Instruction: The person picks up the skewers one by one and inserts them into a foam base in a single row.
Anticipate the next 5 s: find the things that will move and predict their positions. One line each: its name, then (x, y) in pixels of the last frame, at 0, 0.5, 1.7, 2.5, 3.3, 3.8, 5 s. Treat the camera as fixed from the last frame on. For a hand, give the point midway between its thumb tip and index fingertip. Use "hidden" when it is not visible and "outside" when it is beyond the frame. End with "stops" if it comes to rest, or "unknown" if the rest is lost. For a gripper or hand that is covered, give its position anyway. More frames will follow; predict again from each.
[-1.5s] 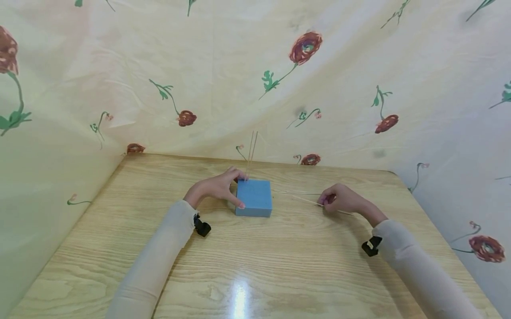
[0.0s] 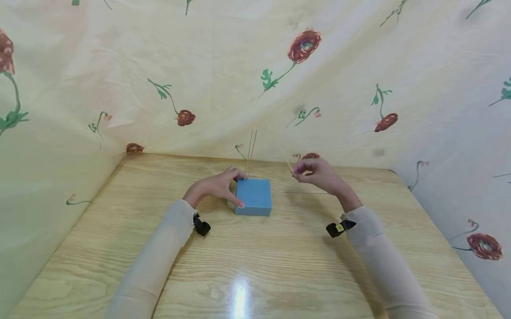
thin wooden skewer: (291, 168) (279, 160) (257, 154) stops
right hand: (302, 176) (287, 165) (264, 156) (262, 159) stops

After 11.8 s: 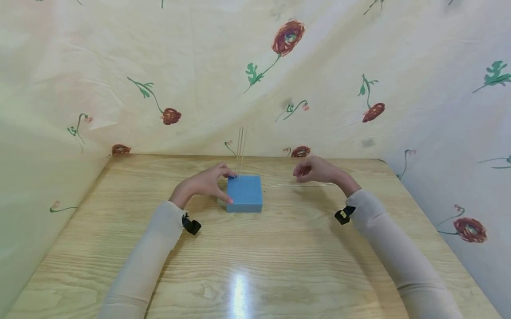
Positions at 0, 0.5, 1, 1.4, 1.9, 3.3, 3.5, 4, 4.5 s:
thin wooden skewer: (298, 186) (298, 186) (298, 186) (298, 186) (298, 186) (301, 191) (302, 192) stops
right hand: (304, 178) (309, 188) (310, 189) (310, 188) (308, 188) (313, 195) stops

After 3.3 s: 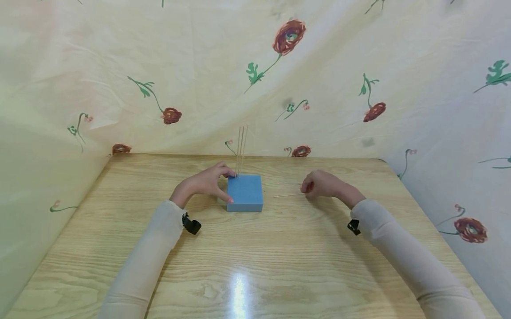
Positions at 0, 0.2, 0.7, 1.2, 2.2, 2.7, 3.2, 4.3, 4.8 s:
thin wooden skewer: (302, 191) (302, 192) (306, 194) (304, 194) (304, 197) (304, 196) (294, 181) (271, 150) (264, 141)
right hand: (313, 195) (312, 194) (311, 193) (312, 195) (314, 199) (313, 197) (304, 185) (278, 158) (269, 148)

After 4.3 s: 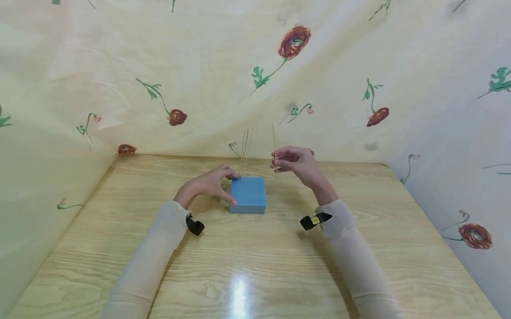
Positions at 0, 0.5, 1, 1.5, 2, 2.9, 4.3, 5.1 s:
thin wooden skewer: (275, 152) (268, 143) (263, 146) (256, 150) (255, 150) (253, 149) stops
right hand: (282, 160) (273, 150) (267, 152) (262, 155) (260, 155) (258, 157) (255, 162) (255, 162)

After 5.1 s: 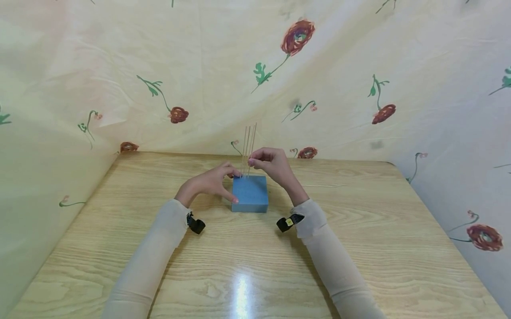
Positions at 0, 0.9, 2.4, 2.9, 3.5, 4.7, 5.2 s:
right hand: (257, 161) (257, 161) (257, 162) (258, 163) (257, 163) (273, 160) (291, 168)

